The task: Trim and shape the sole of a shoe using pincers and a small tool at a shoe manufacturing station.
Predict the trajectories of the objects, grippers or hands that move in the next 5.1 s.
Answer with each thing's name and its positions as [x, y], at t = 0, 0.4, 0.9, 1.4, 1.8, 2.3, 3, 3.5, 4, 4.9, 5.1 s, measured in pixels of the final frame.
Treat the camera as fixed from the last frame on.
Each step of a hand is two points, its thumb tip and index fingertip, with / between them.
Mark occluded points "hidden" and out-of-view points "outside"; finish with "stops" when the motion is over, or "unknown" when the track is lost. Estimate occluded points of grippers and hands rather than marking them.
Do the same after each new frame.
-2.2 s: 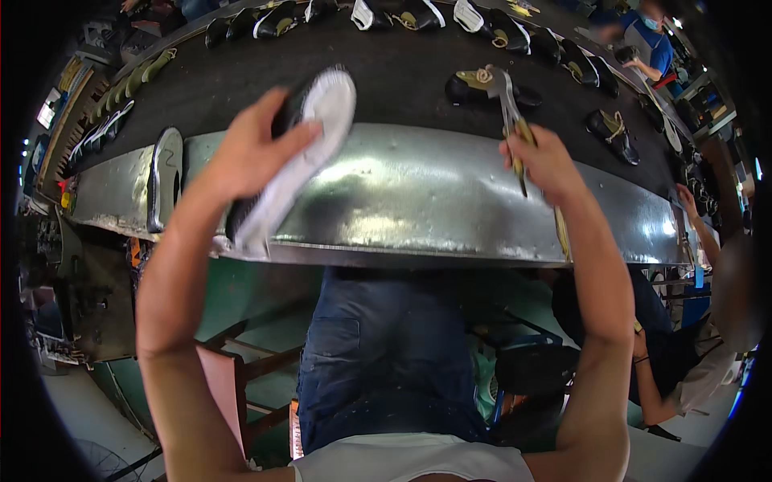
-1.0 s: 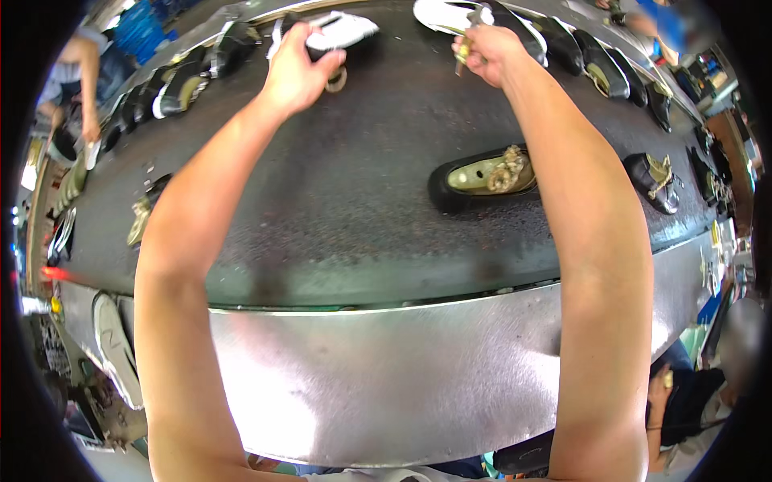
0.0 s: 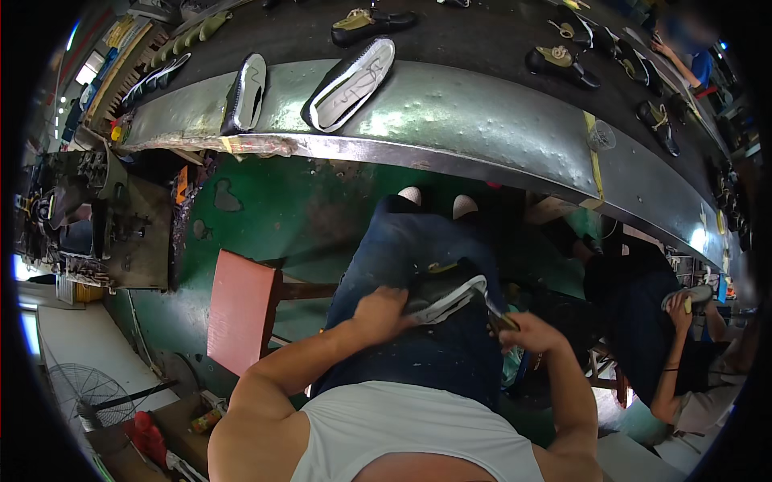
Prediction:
metal lasting pincers: [497, 316] [513, 305] [464, 302] [454, 294] [475, 297] [479, 272] [493, 299] [476, 273] [470, 274] [521, 293] [482, 318]
black shoe with white insole: [444, 296] [449, 285] [434, 296] [429, 298] [430, 292] [443, 290] [439, 292] [438, 297] [437, 310] [447, 277] [446, 287]
left hand: [418, 315]/[406, 283] [479, 273]/[464, 242] [440, 265]/[442, 235] [430, 262]/[436, 239] [437, 255]/[445, 235] [428, 289]/[433, 261] [403, 307]/[418, 261] [400, 305]/[405, 271] [399, 312]/[408, 290] [413, 307]/[417, 266] [439, 317]/[426, 271]
right hand: [502, 335]/[492, 329] [508, 329]/[502, 323] [463, 329]/[456, 315] [462, 313]/[464, 297] [479, 322]/[478, 322] [460, 301]/[481, 285] [504, 321]/[507, 297] [515, 286]/[503, 261] [507, 267]/[484, 256] [525, 318]/[522, 318] [493, 341]/[493, 324]

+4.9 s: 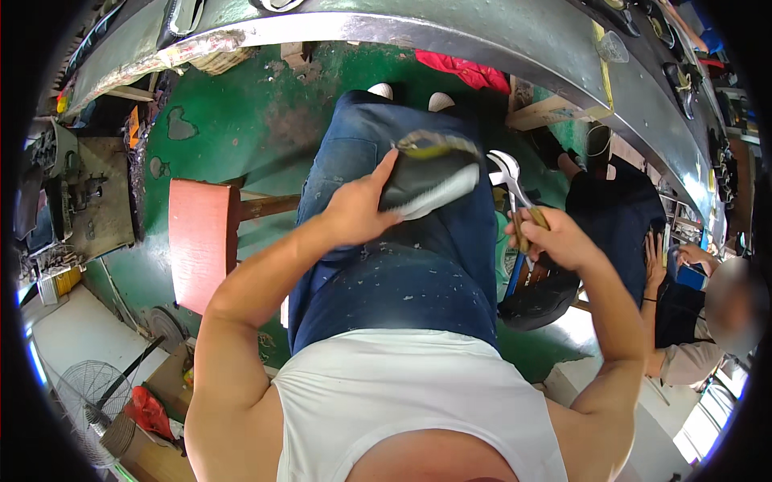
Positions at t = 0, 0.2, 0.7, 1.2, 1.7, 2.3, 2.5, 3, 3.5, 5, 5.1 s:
metal lasting pincers: [519, 199] [472, 225] [438, 217] [447, 196] [459, 188] [489, 200] [493, 209] [453, 217] [435, 213] [472, 206] [478, 208]
black shoe with white insole: [431, 176] [428, 188] [421, 194] [419, 182] [423, 183] [415, 172] [405, 157] [421, 196] [417, 194] [415, 189] [407, 171]
left hand: [391, 213]/[393, 164] [422, 224]/[403, 171] [395, 187]/[407, 182] [396, 176]/[398, 169] [414, 195]/[421, 164] [390, 214]/[387, 162] [410, 163]/[419, 108] [398, 195]/[396, 187] [404, 183]/[408, 168] [399, 211]/[390, 168] [388, 188]/[385, 151]
right hand: [525, 228]/[519, 228] [486, 253]/[484, 233] [463, 233]/[469, 220] [468, 215]/[467, 196] [473, 214]/[475, 209] [480, 217]/[478, 220] [485, 230]/[481, 228] [467, 241]/[465, 218] [442, 235]/[447, 227] [474, 217]/[466, 225] [480, 216]/[466, 223]

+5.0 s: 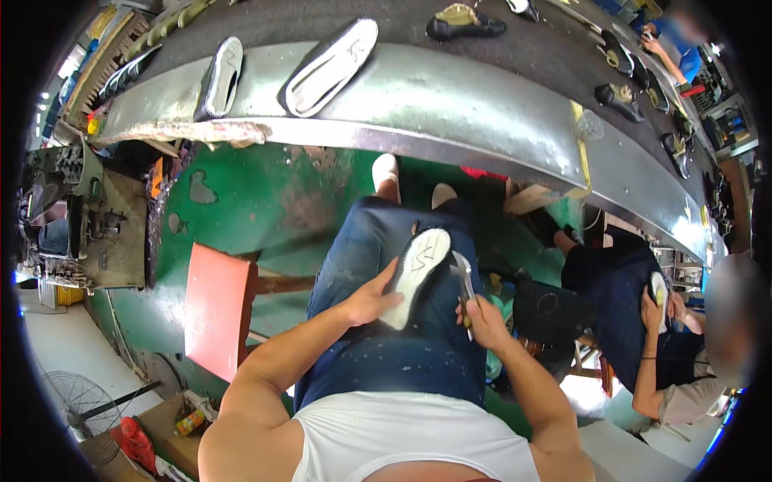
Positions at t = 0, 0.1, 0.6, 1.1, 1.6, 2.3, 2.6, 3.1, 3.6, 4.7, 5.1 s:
metal lasting pincers: [467, 292] [473, 293] [471, 282] [471, 276] [484, 281] [490, 281] [450, 296] [423, 285] [424, 278] [468, 251] [470, 269]
black shoe with white insole: [416, 277] [409, 262] outside [428, 11] stops
black shoe with white insole: [329, 67] [329, 67] [329, 67] [327, 68] [398, 204] [412, 270] [403, 280] [399, 280] [395, 284] [424, 281] [427, 282]
left hand: [401, 296]/[395, 258] [391, 277]/[390, 243] outside [371, 34]/[355, 26] [340, 202]/[335, 178] [439, 233]/[436, 217] [410, 246]/[413, 219] [399, 242]/[400, 221] [398, 250]/[400, 226] [416, 291]/[413, 257] [411, 285]/[422, 279]
right hand: [469, 301]/[462, 308] [474, 300]/[462, 307] [480, 289]/[462, 299] [479, 284]/[461, 295] [487, 287]/[467, 291] [482, 297]/[475, 297] [448, 321]/[446, 306] [419, 299]/[413, 299] [437, 299]/[438, 286] [447, 263]/[451, 262] [454, 295]/[465, 282]

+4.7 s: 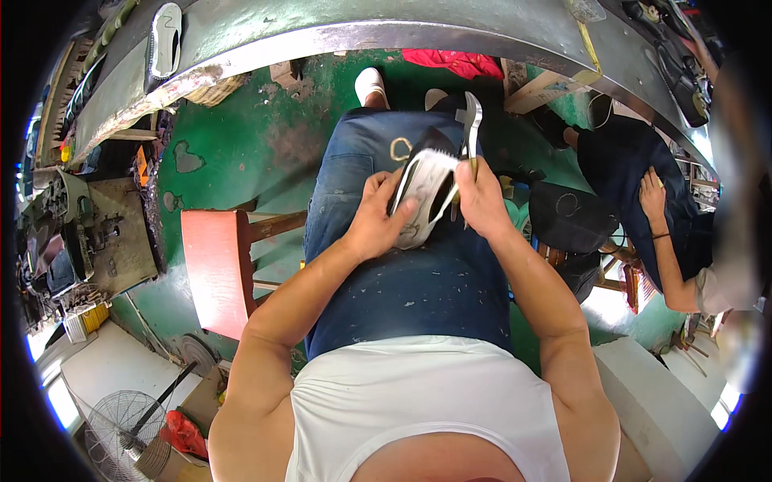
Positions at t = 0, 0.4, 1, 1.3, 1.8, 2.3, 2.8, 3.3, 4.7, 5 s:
metal lasting pincers: [469, 151] [475, 172] [443, 203] [457, 198] [442, 159] [492, 192] [463, 207] [458, 181] [455, 169] [465, 210]
black shoe with white insole: [423, 190] [428, 192] [427, 191] [422, 184] [426, 184] [407, 156] [425, 196] [428, 199] [428, 198] [425, 187]
left hand: [416, 204]/[407, 166] [410, 198]/[422, 189] [401, 171]/[417, 173] [403, 171]/[401, 158] [420, 206]/[419, 162] [400, 162]/[390, 120] [403, 171]/[420, 166] [413, 175]/[420, 173] [440, 179]/[413, 170] [440, 169]/[423, 165]
right hand: [446, 166]/[452, 165] [462, 203]/[473, 187] [461, 224]/[467, 211] [467, 223]/[475, 216] [453, 175]/[464, 180] [483, 210]/[479, 202] [481, 231]/[478, 199] [476, 203]/[489, 202] [464, 184]/[478, 189] [478, 223]/[489, 227]

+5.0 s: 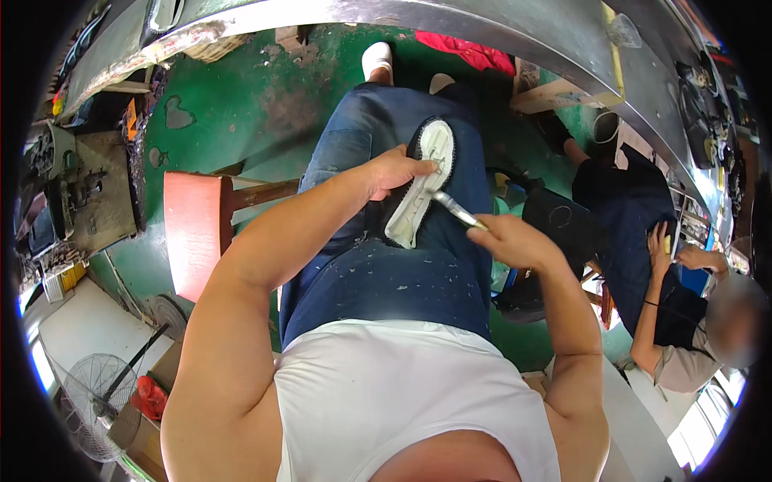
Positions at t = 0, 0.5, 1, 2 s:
metal lasting pincers: [460, 212] [445, 224] [459, 227] [563, 67]
black shoe with white insole: [421, 182] [421, 191] [434, 191] outside
left hand: [440, 167]/[422, 159] [440, 176]/[419, 166] [428, 210]/[407, 165] outside
right hand: [470, 228]/[480, 232] [453, 242]/[460, 231] [470, 245]/[473, 252] [549, 84]/[565, 65]

